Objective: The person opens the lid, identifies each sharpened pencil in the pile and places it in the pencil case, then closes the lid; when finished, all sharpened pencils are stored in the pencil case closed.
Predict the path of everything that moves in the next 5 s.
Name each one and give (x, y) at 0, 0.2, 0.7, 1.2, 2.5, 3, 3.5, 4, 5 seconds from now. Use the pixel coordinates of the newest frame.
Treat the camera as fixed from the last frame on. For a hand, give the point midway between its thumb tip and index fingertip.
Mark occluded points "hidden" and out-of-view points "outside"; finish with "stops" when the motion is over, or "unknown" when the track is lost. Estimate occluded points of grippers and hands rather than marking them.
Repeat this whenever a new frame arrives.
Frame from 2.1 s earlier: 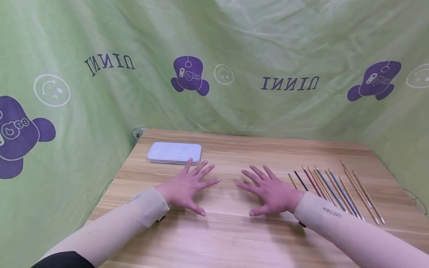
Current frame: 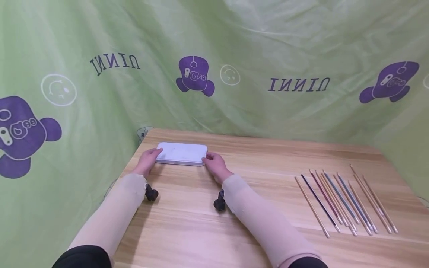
pale blue pencil case: (182, 153) (186, 154) (204, 163) (217, 172) (232, 183) (231, 183) (230, 181) (230, 181) (233, 177)
left hand: (157, 149) (161, 152) (178, 162) (191, 173) (209, 182) (209, 181) (207, 177) (208, 179) (209, 184)
right hand: (205, 156) (209, 157) (229, 165) (246, 175) (254, 187) (233, 190) (232, 185) (233, 183) (243, 151)

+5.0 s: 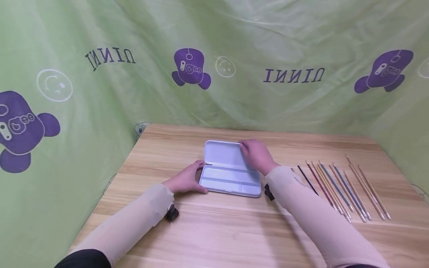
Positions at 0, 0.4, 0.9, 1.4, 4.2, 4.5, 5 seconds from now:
sharpened yellow pencil: (374, 191) (374, 191) (374, 191) (374, 191) (374, 191) (367, 185) (354, 173)
right hand: (240, 144) (241, 143) (240, 141) (254, 141) unknown

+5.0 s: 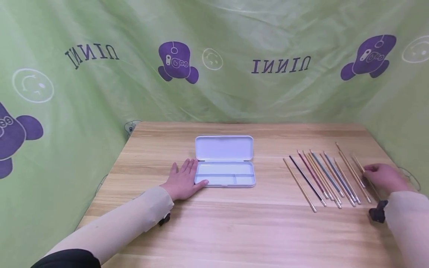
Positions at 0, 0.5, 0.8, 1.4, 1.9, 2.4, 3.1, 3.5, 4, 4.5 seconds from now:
sharpened yellow pencil: (342, 161) (331, 151) (304, 145) (253, 150) (231, 157) (227, 163) (223, 169) stops

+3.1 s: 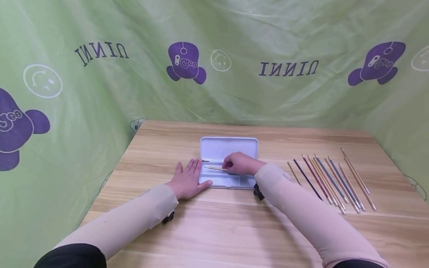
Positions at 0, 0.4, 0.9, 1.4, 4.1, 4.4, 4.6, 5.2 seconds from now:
sharpened yellow pencil: (355, 171) (355, 171) (355, 171) (355, 171) hidden hidden hidden (335, 144)
right hand: (226, 171) (228, 169) (251, 155) (281, 147) unknown

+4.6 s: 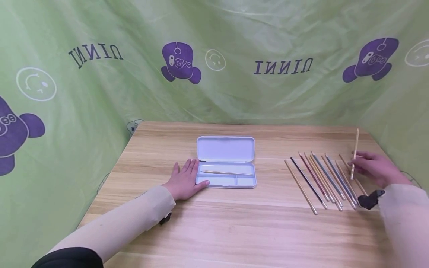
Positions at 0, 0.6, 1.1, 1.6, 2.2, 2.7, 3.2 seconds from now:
sharpened yellow pencil: hidden (330, 141) (295, 141) (258, 149) (230, 155) (226, 164) (225, 172)

